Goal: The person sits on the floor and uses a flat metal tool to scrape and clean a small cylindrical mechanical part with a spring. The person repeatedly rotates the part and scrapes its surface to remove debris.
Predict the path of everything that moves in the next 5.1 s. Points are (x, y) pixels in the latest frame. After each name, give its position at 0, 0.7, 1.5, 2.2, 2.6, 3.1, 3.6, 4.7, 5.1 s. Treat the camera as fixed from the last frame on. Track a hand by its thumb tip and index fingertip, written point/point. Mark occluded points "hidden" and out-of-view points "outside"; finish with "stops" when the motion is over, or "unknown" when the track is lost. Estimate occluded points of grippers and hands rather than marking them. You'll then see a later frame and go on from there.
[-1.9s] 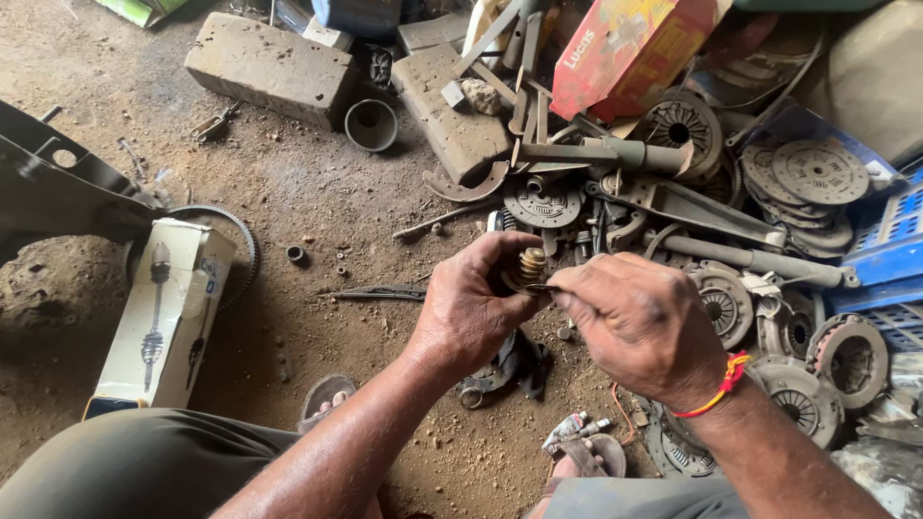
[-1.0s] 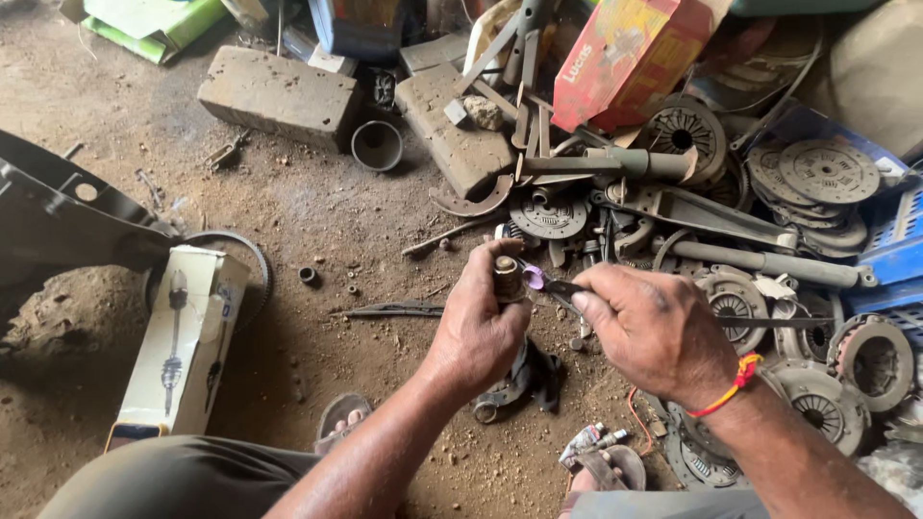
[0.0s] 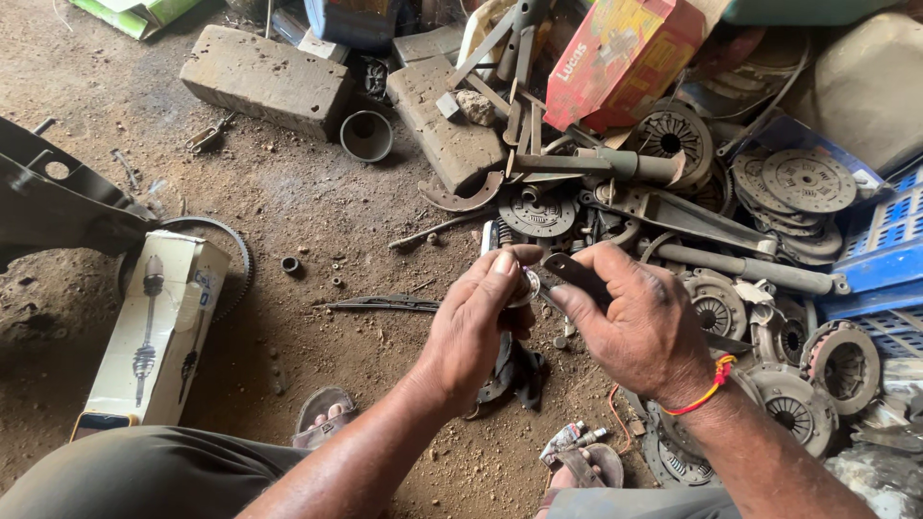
small cylindrical metal part with spring: (521, 284) (532, 282) (526, 303) (525, 310) (520, 308) (515, 307) (511, 308) (505, 294) (505, 299)
long flat dark metal blade: (573, 274) (573, 269) (560, 297) (541, 297) (534, 292) (533, 295) (533, 299) (561, 277) (545, 291)
left hand: (506, 258)/(543, 254) (527, 283)/(538, 261) (506, 282)/(536, 285) (515, 272)/(528, 310) (511, 270)/(521, 316) (506, 269)/(523, 307) (504, 268)/(512, 307) (487, 262)/(524, 278) (487, 259)/(522, 279)
right hand: (556, 288)/(572, 274) (546, 306)/(566, 264) (522, 334)/(580, 298) (513, 346)/(574, 317) (504, 344)/(560, 326) (505, 341)/(561, 310) (504, 340)/(565, 312) (522, 308)/(561, 265) (506, 334)/(566, 296)

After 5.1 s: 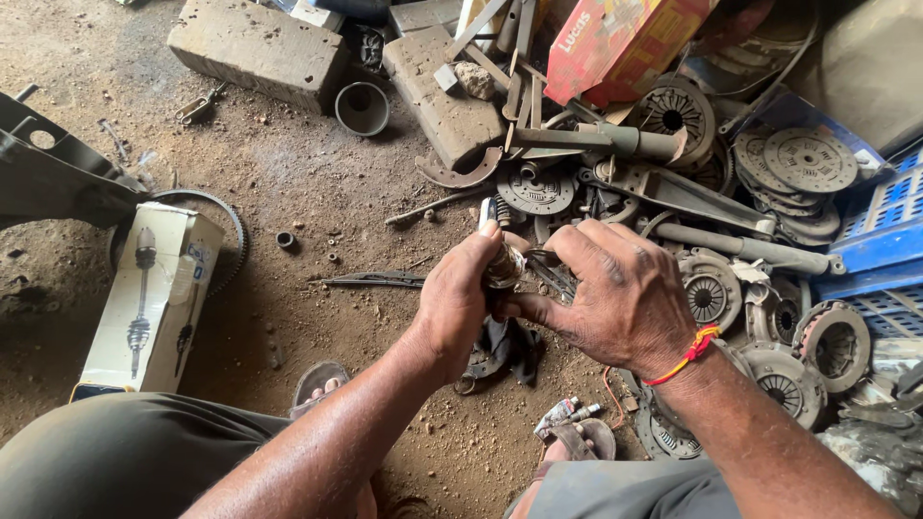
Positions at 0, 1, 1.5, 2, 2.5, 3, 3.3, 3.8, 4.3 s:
small cylindrical metal part with spring: (503, 268) (507, 280) (512, 281) (513, 280) (511, 287) (517, 277) (514, 278) (508, 271) (506, 270)
long flat dark metal blade: (544, 258) (524, 267) (530, 266) (534, 266) (529, 266) (529, 264) (532, 263) (540, 270) (527, 267)
left hand: (486, 227)/(521, 248) (501, 229)/(518, 278) (506, 230)/(524, 278) (502, 230)/(509, 285) (502, 231)/(506, 286) (509, 230)/(526, 273) (501, 224)/(507, 278) (496, 227)/(521, 260) (488, 218)/(513, 260)
right hand: (504, 301)/(565, 263) (497, 308)/(558, 303) (497, 311)/(563, 287) (493, 307)/(569, 296) (503, 314)/(544, 306) (500, 311)/(559, 287) (497, 316)/(558, 314) (502, 302)/(574, 273) (500, 296)/(555, 284)

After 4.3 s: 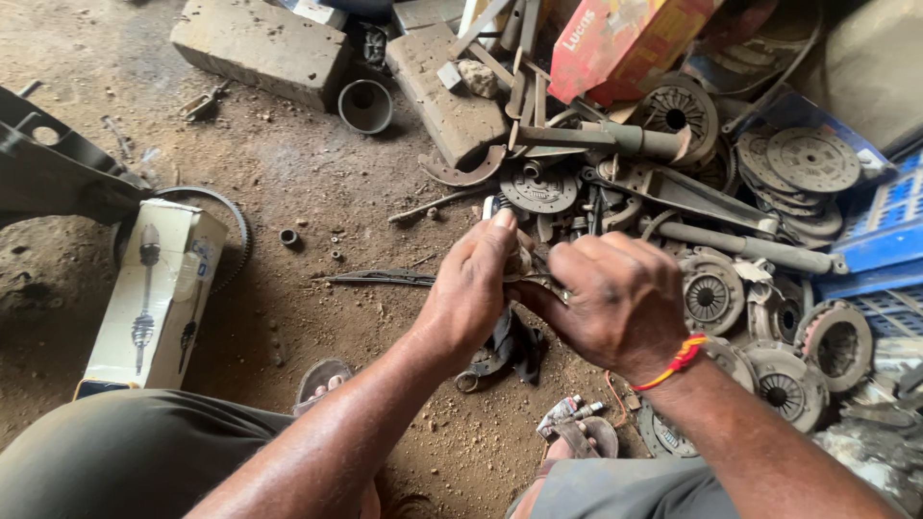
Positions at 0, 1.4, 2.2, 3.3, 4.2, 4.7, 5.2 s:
small cylindrical metal part with spring: (516, 264) (506, 262) (511, 271) (516, 272) (513, 274) stops
long flat dark metal blade: (538, 261) (570, 225) (561, 259) (556, 265) (565, 255) (557, 262) (546, 254)
left hand: (499, 212)/(523, 255) (496, 216)/(523, 242) (507, 229)/(520, 267) (508, 228)/(526, 254) (506, 236)/(518, 264) (515, 245)/(529, 277) (508, 242)/(521, 271)
right hand: (511, 290)/(566, 278) (573, 227)/(575, 226) (541, 252)/(543, 239) (547, 261)/(544, 244) (545, 251)/(555, 238) (544, 258)/(547, 252) (544, 259)/(543, 249)

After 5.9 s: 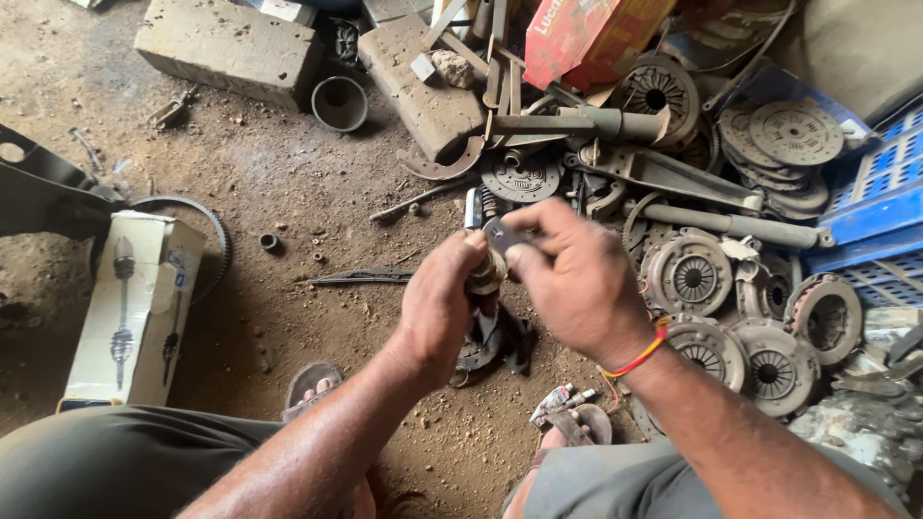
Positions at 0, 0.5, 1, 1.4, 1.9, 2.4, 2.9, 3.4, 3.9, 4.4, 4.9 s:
small cylindrical metal part with spring: (486, 272) (480, 252) (478, 252) (488, 269) (476, 262) (485, 274) (482, 271) (476, 261) stops
long flat dark metal blade: (508, 239) (519, 223) (506, 231) (489, 234) (493, 237) (491, 249) (497, 245) (509, 228) (514, 228) (506, 231) (494, 237)
left hand: (473, 239)/(487, 263) (463, 227)/(485, 231) (458, 226)/(492, 229) (477, 239)/(496, 257) (464, 233)/(485, 249) (473, 242)/(492, 266) (470, 227)/(488, 253) (457, 228)/(488, 241) (461, 225)/(490, 243) (456, 223)/(481, 242) (454, 220)/(484, 244)
right hand: (516, 245)/(503, 227) (528, 240)/(522, 199) (525, 253)/(510, 206) (509, 249)/(489, 209) (518, 261)/(497, 211) (515, 252)/(486, 215) (527, 251)/(498, 213) (531, 247)/(513, 190) (532, 246)/(521, 210) (523, 249)/(512, 195) (521, 255)/(500, 207)

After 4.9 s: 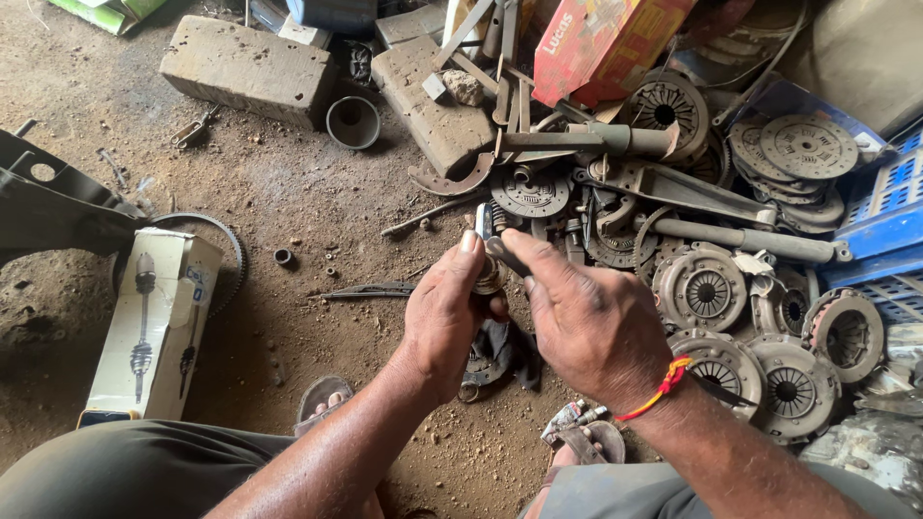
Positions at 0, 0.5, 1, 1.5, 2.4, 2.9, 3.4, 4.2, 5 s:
small cylindrical metal part with spring: (489, 274) (491, 283) (473, 277) (478, 276) (495, 307) (495, 297) (488, 278) (507, 271) (497, 281)
long flat dark metal blade: (506, 257) (722, 377) (520, 251) (531, 267) (674, 246) (514, 287) (546, 257) (542, 242) (533, 265)
left hand: (466, 239)/(496, 262) (474, 239)/(491, 276) (455, 232)/(483, 268) (457, 226)/(474, 272) (494, 269)/(505, 297) (484, 254)/(502, 287) (468, 247)/(502, 259) (521, 277)/(520, 246) (529, 281)/(518, 269)
right hand: (532, 274)/(512, 227) (538, 276)/(503, 235) (542, 269)/(518, 219) (505, 290)/(535, 270) (479, 346)/(540, 326) (485, 356)/(544, 333) (509, 300)/(564, 271) (550, 244)/(548, 233) (537, 271)/(526, 238)

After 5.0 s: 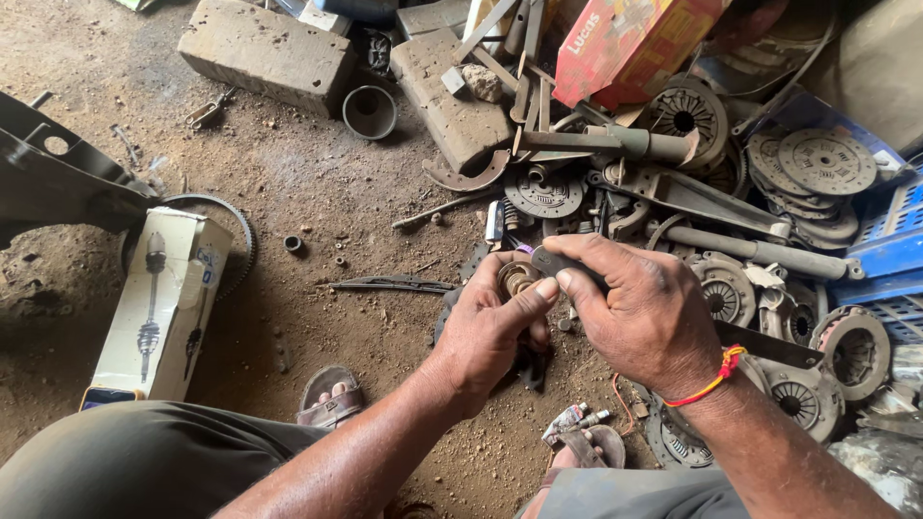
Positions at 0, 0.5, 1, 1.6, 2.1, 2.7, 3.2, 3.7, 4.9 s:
small cylindrical metal part with spring: (519, 281) (515, 282) (517, 281) (538, 301) stops
long flat dark metal blade: (560, 267) (558, 272) (556, 269) (605, 228) (561, 261) (553, 281) (560, 278) (560, 275) (562, 310)
left hand: (553, 282)/(540, 269) (542, 284)/(538, 263) (545, 286)/(544, 263) (577, 321)/(565, 287) (574, 324)/(559, 281) (572, 322)/(557, 292) (583, 317)/(568, 298) (582, 314)/(571, 291) (567, 322)/(562, 295)
right hand: (564, 273)/(554, 239) (567, 280)/(554, 244) (562, 280)/(555, 246) (616, 245)/(606, 208) (582, 270)/(560, 240) (571, 291)/(571, 275) (579, 288)/(580, 274) (578, 283)/(580, 271) (578, 315)/(574, 301)

